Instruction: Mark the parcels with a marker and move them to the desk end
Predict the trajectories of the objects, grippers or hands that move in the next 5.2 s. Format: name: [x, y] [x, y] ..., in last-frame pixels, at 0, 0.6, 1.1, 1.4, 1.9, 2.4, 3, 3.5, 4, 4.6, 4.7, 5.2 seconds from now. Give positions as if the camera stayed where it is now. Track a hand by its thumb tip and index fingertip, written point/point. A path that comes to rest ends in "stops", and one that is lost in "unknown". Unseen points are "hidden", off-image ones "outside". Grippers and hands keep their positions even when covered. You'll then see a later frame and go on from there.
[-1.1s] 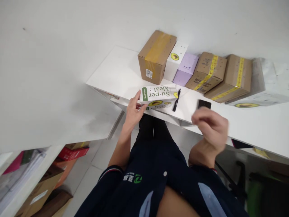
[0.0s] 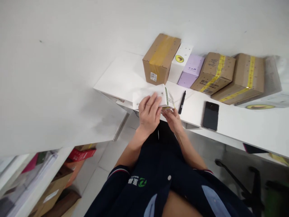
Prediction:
small white avocado-print box: [156, 98] [163, 95] [164, 97] [163, 96] [163, 96] [162, 95] [159, 97] [158, 97] [165, 90] stops
black marker: [182, 102] [182, 102] [181, 102] [183, 102] [204, 108] [191, 87] [161, 84] [163, 85] [183, 102] stops
black smartphone: [210, 116] [210, 116] [210, 116] [210, 116] [210, 116] [210, 116] [210, 116] [210, 116] [210, 116] [209, 112] [209, 112] [175, 118]
left hand: [160, 107]/[160, 97] [170, 103]/[172, 97] [156, 103]/[146, 94] [155, 101]/[146, 93] [156, 101]/[147, 94] [156, 101]/[147, 95] [155, 101]/[147, 94] [155, 100]/[147, 94] [159, 96]/[150, 87] [154, 114]/[154, 109] [161, 117]/[162, 113] [169, 125]/[177, 116]
right hand: [166, 112]/[168, 107] [172, 114]/[173, 119] [185, 105]/[180, 102] [185, 103]/[182, 101] [200, 102]/[201, 101] [178, 85]/[178, 85] [150, 88]/[152, 89] [156, 85]/[156, 87] [188, 101]/[184, 95] [200, 114]/[219, 108] [201, 115]/[221, 108] [172, 125]/[183, 111]

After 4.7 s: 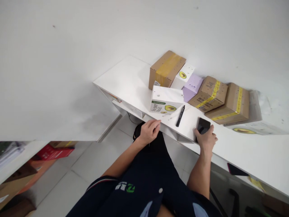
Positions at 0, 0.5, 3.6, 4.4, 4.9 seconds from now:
small white avocado-print box: [167, 99] [167, 99] [167, 99] [166, 102] [168, 111]
black smartphone: [203, 128] [174, 128] [189, 130] [195, 127] [197, 129]
left hand: [158, 125]/[160, 122] [167, 135]/[175, 127] [176, 138]/[182, 130] [161, 109]/[155, 95] [158, 106]/[162, 106]
right hand: [195, 129]/[213, 127] [169, 135]/[181, 123] [179, 139]/[195, 127] [185, 127]/[193, 121] [175, 128]/[185, 116]

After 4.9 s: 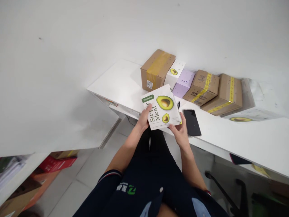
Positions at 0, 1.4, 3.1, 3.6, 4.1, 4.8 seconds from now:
small white avocado-print box: [162, 108] [124, 75] [140, 66] stops
large white avocado-print box: [254, 102] [254, 102] [268, 114] [153, 102] [154, 101] [157, 109]
left hand: [152, 104]/[156, 104] [125, 88]/[113, 75] [143, 111]/[142, 104] [126, 114]/[131, 107] [132, 103]/[132, 100] [135, 121]/[132, 112]
right hand: [170, 124]/[180, 112] [175, 126]/[174, 119] outside [170, 118]/[175, 100] [177, 106]/[175, 101] [174, 122]/[178, 113]

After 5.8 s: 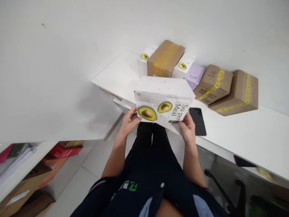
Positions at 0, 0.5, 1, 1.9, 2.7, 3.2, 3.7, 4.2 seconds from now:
black marker: hidden hidden hidden [196, 112] [176, 104] [176, 100] stops
left hand: [142, 117]/[141, 107] [150, 115]/[144, 102] [155, 114]/[147, 104] [160, 110]/[149, 100] [148, 111]/[147, 108] stops
right hand: [177, 121]/[180, 111] [180, 120]/[193, 108] [182, 116]/[183, 112] [197, 111]/[194, 109] [167, 101]/[162, 98] [157, 100]/[157, 101] stops

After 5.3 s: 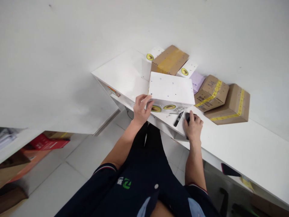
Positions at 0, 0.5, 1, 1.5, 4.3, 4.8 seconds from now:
black smartphone: [188, 122] [194, 127] [163, 127] [160, 128] [182, 128] [192, 124]
left hand: [152, 102]/[151, 96] [147, 114]/[144, 108] [158, 133]/[163, 125] [147, 126]/[157, 124] [165, 140]/[175, 125] [157, 104]/[153, 91]
right hand: [186, 120]/[191, 111] [190, 126]/[205, 123] [164, 133]/[172, 123] [168, 132]/[169, 128] [169, 138]/[184, 124] [186, 130]/[202, 125]

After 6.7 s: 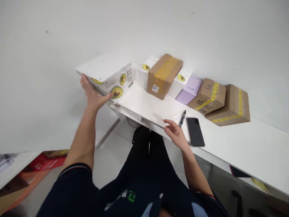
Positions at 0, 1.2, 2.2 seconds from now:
large white avocado-print box: [107, 77] [123, 55] [123, 55]
long cardboard box with yellow tape: [232, 106] hidden [156, 116]
left hand: [117, 96]/[82, 76] [134, 108]/[127, 102] [134, 113]/[133, 107]

